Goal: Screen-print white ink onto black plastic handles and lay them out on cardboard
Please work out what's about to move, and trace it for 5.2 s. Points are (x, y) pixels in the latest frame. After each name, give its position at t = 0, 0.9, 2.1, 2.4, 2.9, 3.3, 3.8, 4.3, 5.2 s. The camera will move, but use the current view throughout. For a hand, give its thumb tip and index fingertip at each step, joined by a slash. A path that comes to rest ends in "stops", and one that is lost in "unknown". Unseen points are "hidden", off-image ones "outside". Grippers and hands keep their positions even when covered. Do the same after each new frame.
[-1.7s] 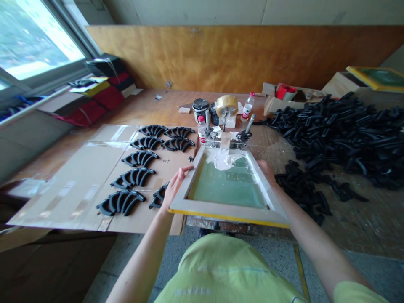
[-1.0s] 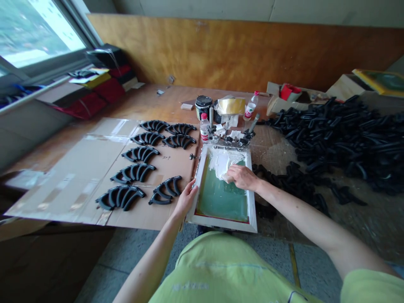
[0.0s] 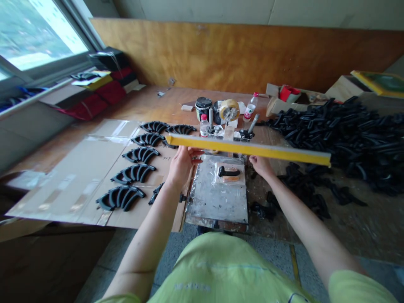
yellow-edged screen printing frame: (243, 149) (242, 147) (242, 147) (242, 145) (223, 189) (224, 189) (224, 188) (230, 183) (255, 135)
small wooden squeegee: (229, 133) (229, 133) (229, 133) (229, 133) (226, 152) (225, 163) (224, 174) (229, 141) hidden
curved black plastic handle: (229, 173) (203, 186) (160, 197) (155, 210) stops
curved black plastic handle: hidden (269, 177) (225, 172) (229, 172) hidden hidden hidden hidden (175, 209)
left hand: (186, 140)/(196, 139) (196, 202)/(196, 204) (169, 190)/(167, 189) (182, 138)/(196, 141) (198, 185)/(196, 177) (197, 185)/(196, 179) (198, 184)/(197, 179) (185, 163)/(195, 164) (165, 206)/(175, 211)
right hand: (250, 159)/(249, 158) (272, 182)/(272, 179) (233, 178)/(226, 172) (254, 162)/(250, 158) (227, 156)/(224, 151) (229, 166)/(226, 166) (229, 175)/(223, 175) (247, 139)/(246, 134) (180, 201)/(177, 199)

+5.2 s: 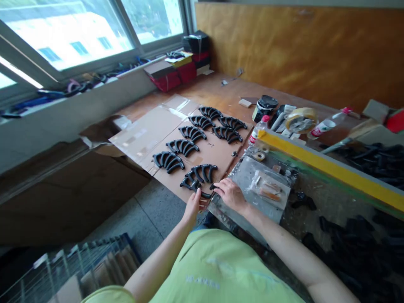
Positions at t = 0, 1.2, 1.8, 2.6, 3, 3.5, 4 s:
curved black plastic handle: (191, 187) (182, 186) (182, 183) (184, 177) (190, 174) (195, 171) (192, 170)
curved black plastic handle: (194, 178) (194, 178) (194, 178) (194, 178) (194, 178) (198, 169) (195, 167)
curved black plastic handle: (199, 175) (198, 171) (203, 169) (200, 171) (200, 171) (202, 168) (200, 164)
curved black plastic handle: (205, 173) (205, 166) (210, 164) (207, 167) (207, 170) (207, 168) (207, 163)
curved black plastic handle: (211, 173) (213, 165) (218, 164) (216, 166) stops
curved black plastic handle: (206, 194) hidden hidden hidden hidden (184, 174) (191, 186)
left hand: (201, 188)/(205, 196) (191, 187)/(191, 185) (192, 184)/(191, 181) (191, 181)/(189, 177) (192, 179)/(190, 178) (192, 176)/(190, 175) (192, 174)/(191, 174)
right hand: (215, 191)/(213, 187) (203, 177)/(205, 175) (205, 175)/(208, 173) (208, 174)/(205, 174) (214, 174)/(214, 169) (211, 174)/(210, 171) (199, 177)/(199, 171)

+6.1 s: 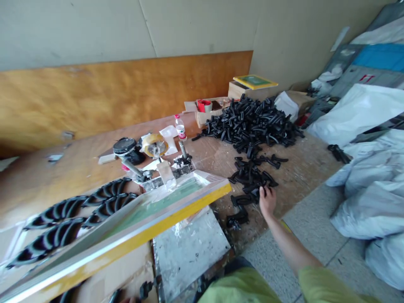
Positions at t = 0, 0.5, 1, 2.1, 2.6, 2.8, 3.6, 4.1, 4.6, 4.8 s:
yellow-edged screen printing frame: (148, 219) (148, 219) (148, 219) (183, 240) (182, 243) (182, 243) (174, 256) (160, 209) stops
small wooden squeegee: (165, 173) (165, 173) (165, 173) (165, 173) (176, 189) (174, 204) (153, 205) (145, 192) stops
curved black plastic handle: hidden hidden (123, 271) outside stops
curved black plastic handle: (260, 193) (227, 183) (218, 188) hidden hidden hidden hidden (183, 213) (109, 274) (109, 284)
curved black plastic handle: hidden hidden hidden hidden hidden hidden hidden hidden (216, 188) (223, 190)
right hand: (263, 188)/(266, 185) (227, 184)/(228, 177) (220, 189)/(219, 182) (204, 183)/(200, 179) (177, 193)/(179, 190) (181, 203)/(180, 203) (169, 200)/(159, 192) (195, 205)/(192, 201) (217, 190)/(215, 191) (223, 185)/(223, 186)

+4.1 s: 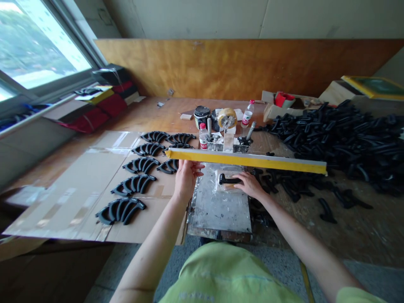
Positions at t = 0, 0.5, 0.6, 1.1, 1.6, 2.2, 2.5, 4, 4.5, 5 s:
yellow-edged screen printing frame: (241, 158) (240, 158) (240, 158) (240, 158) (229, 192) (224, 197) (226, 197) (242, 155) (242, 155) (231, 189)
small wooden squeegee: (229, 142) (229, 142) (229, 142) (229, 142) (229, 142) (223, 179) (222, 177) (232, 144) stops
curved black plastic handle: (230, 179) (175, 184) (170, 190) (173, 190) (177, 191) stops
curved black plastic handle: hidden (264, 179) (267, 186) (234, 178) hidden hidden hidden (167, 195) (173, 195) (173, 195)
curved black plastic handle: hidden hidden hidden hidden hidden hidden hidden (257, 175) (233, 178) hidden
left hand: (192, 158)/(198, 157) (183, 187)/(185, 195) (177, 189)/(177, 198) (182, 173)/(185, 180) (187, 175)/(196, 176) (198, 193)/(196, 187) (199, 193)/(196, 187) (169, 191)/(176, 205) (178, 175)/(181, 182) (189, 172)/(197, 173)
right hand: (239, 180)/(237, 177) (262, 182)/(258, 182) (268, 183)/(267, 184) (239, 182)/(235, 179) (253, 174)/(249, 173) (232, 180)/(227, 182) (229, 179)/(224, 180) (257, 177)/(256, 170) (241, 181)/(235, 176) unknown

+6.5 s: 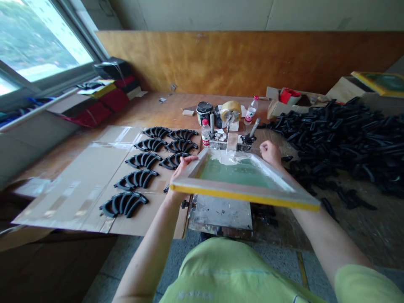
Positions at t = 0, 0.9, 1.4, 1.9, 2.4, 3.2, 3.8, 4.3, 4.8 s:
yellow-edged screen printing frame: (235, 175) (240, 154) (240, 154) (233, 186) (226, 194) (229, 196) (246, 154) stops
small wooden squeegee: (232, 142) (232, 142) (232, 142) (232, 142) (227, 167) (228, 150) (230, 138) stops
curved black plastic handle: hidden (266, 191) (233, 175) hidden hidden hidden (229, 175) (159, 210) (153, 206)
left hand: (184, 158)/(196, 160) (167, 199)/(172, 209) (182, 166)/(184, 171) (188, 168)/(197, 169) (201, 190)/(198, 183) (197, 183)/(198, 177) (208, 171)/(212, 174) (163, 207)/(173, 209) (163, 205)/(170, 210)
right hand: (256, 149)/(255, 147) (267, 193)/(272, 197) (239, 180)/(233, 175) (256, 164)/(252, 161) (231, 170)/(228, 171) (231, 153)/(229, 141) (232, 181)/(231, 180) (223, 182)/(220, 183) (180, 189)/(179, 187)

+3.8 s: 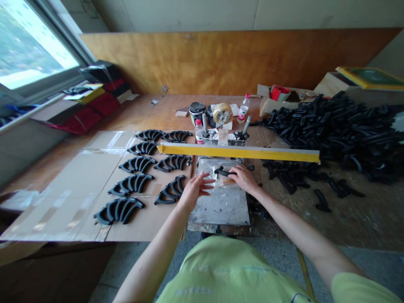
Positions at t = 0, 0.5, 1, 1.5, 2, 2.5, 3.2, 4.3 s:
yellow-edged screen printing frame: (235, 151) (235, 151) (235, 151) (235, 151) (235, 151) (235, 151) (235, 151) (224, 191)
curved black plastic handle: (180, 183) (180, 183) (176, 182) (175, 181) (170, 173) (175, 171) stops
curved black plastic handle: (174, 187) (174, 187) (171, 189) (166, 185) (161, 174) (168, 172) stops
curved black plastic handle: (169, 193) (169, 193) (162, 194) (157, 190) (154, 175) (163, 174) stops
curved black plastic handle: (165, 200) (165, 200) (153, 200) (148, 195) (148, 177) (157, 177) stops
curved black plastic handle: (223, 173) (154, 212) (149, 208) (141, 202) (138, 180) (152, 181) stops
curved black plastic handle: hidden hidden hidden hidden hidden (255, 194) (233, 177) hidden
left hand: (202, 170)/(208, 172) (160, 209)/(170, 210) (160, 207)/(168, 212) (162, 203)/(167, 208) (155, 190)/(156, 196) (175, 239)/(182, 224) (175, 217)/(178, 212) (193, 187)/(194, 181)
right hand: (228, 178)/(227, 177) (219, 180)/(216, 181) (176, 190)/(176, 188) (175, 191)/(178, 189) (173, 187)/(173, 181) (261, 191)/(252, 188) (238, 180)/(235, 178) (245, 152)/(242, 150)

